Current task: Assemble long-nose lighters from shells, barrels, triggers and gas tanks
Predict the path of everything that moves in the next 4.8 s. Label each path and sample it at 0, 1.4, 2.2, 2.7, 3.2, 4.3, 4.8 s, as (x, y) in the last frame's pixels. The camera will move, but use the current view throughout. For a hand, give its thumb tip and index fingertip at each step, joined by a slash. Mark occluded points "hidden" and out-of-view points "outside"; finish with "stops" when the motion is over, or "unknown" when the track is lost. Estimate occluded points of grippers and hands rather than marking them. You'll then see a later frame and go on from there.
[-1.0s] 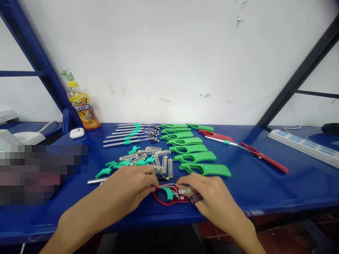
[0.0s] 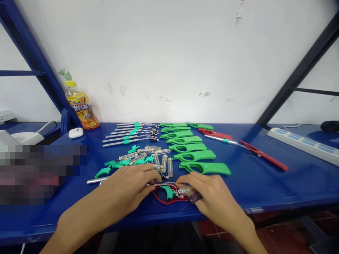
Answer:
clear gas tank: (186, 190) (186, 190) (186, 191) (186, 192) (187, 191) (188, 192) (193, 186)
purple-handled screwdriver: (194, 198) (195, 198) (195, 197) (195, 198) (195, 198) (197, 199) (201, 195)
left hand: (153, 184)/(158, 190) (156, 182)/(157, 190) (155, 181)/(156, 190) (153, 180)/(155, 191) (154, 181)/(155, 191) (161, 181)/(162, 187) (173, 178)/(177, 183)
right hand: (202, 196)/(176, 184) (201, 195)/(177, 185) (200, 195)/(177, 186) (199, 195)/(177, 187) (205, 197)/(179, 183) (203, 195)/(179, 185) (197, 183)/(182, 175)

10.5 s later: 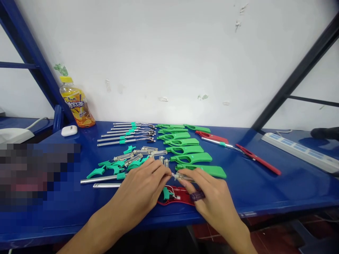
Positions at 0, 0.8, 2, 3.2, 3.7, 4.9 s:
clear gas tank: (184, 178) (184, 179) (185, 179) (188, 185) (189, 185) (188, 191)
purple-handled screwdriver: (198, 195) (198, 198) (199, 193) (202, 197) (202, 197) (204, 196)
left hand: (168, 175)/(170, 179) (168, 174)/(172, 175) (150, 180)/(157, 181) (139, 183)/(148, 194) (148, 181)/(158, 185) (144, 186)/(167, 195)
right hand: (184, 179)/(177, 173) (183, 181)/(176, 174) (186, 180)/(179, 177) (190, 187)/(181, 185) (192, 188)/(181, 187) (192, 192)/(184, 196)

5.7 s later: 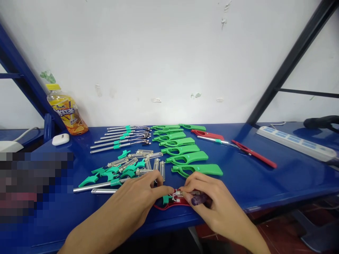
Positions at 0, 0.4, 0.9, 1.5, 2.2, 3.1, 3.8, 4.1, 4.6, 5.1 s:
purple-handled screwdriver: (200, 200) (200, 200) (199, 200) (256, 166) hidden hidden (214, 206) (211, 208) (210, 205) (210, 205)
red lighter cover half-shell: (255, 155) (255, 155) (255, 155) (255, 155) (255, 155) hidden (174, 197) (172, 199) (173, 200) (174, 200)
left hand: (150, 192)/(176, 193) (148, 194)/(176, 200) (146, 193)/(178, 199) (145, 190)/(171, 196) (135, 174)/(145, 177) (139, 173)/(147, 172) (141, 191)/(153, 187) (142, 193)/(151, 196) (142, 197)/(154, 197) (144, 197)/(154, 198)
right hand: (189, 196)/(186, 205) (188, 196)/(185, 204) (185, 192)/(179, 194) (237, 158)/(236, 161) (232, 124)/(232, 129) unknown

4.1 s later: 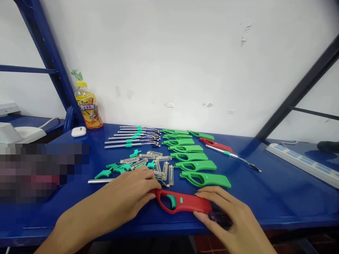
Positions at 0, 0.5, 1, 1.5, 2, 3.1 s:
red lighter half-shell with green trigger and barrel: (174, 205) (175, 207) (175, 208) (176, 209) (176, 207) (175, 215)
purple-handled screwdriver: (219, 217) (218, 215) (218, 214) (220, 213) (220, 211) (204, 192)
red lighter cover half-shell: (184, 202) (185, 203) (185, 204) (186, 204) (186, 204) (184, 209)
left hand: (153, 192)/(161, 196) (153, 196)/(164, 198) (154, 196)/(162, 199) (155, 195)/(161, 201) (157, 195)/(161, 206) (146, 207)/(156, 209)
right hand: (197, 210)/(194, 197) (199, 210)/(196, 197) (200, 211)/(196, 196) (202, 209)/(195, 197) (198, 210)/(193, 197) (188, 189)/(183, 191)

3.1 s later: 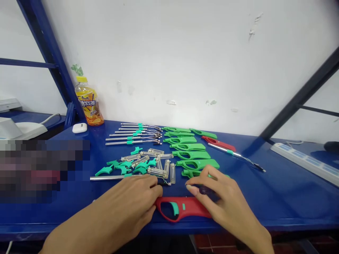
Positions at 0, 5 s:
red lighter half-shell with green trigger and barrel: (176, 212) (188, 215)
purple-handled screwdriver: (207, 190) (224, 225)
red lighter cover half-shell: (186, 207) (198, 213)
left hand: (147, 204)/(157, 206) (173, 221)/(184, 192)
right hand: (191, 187)/(185, 189) (199, 221)/(194, 206)

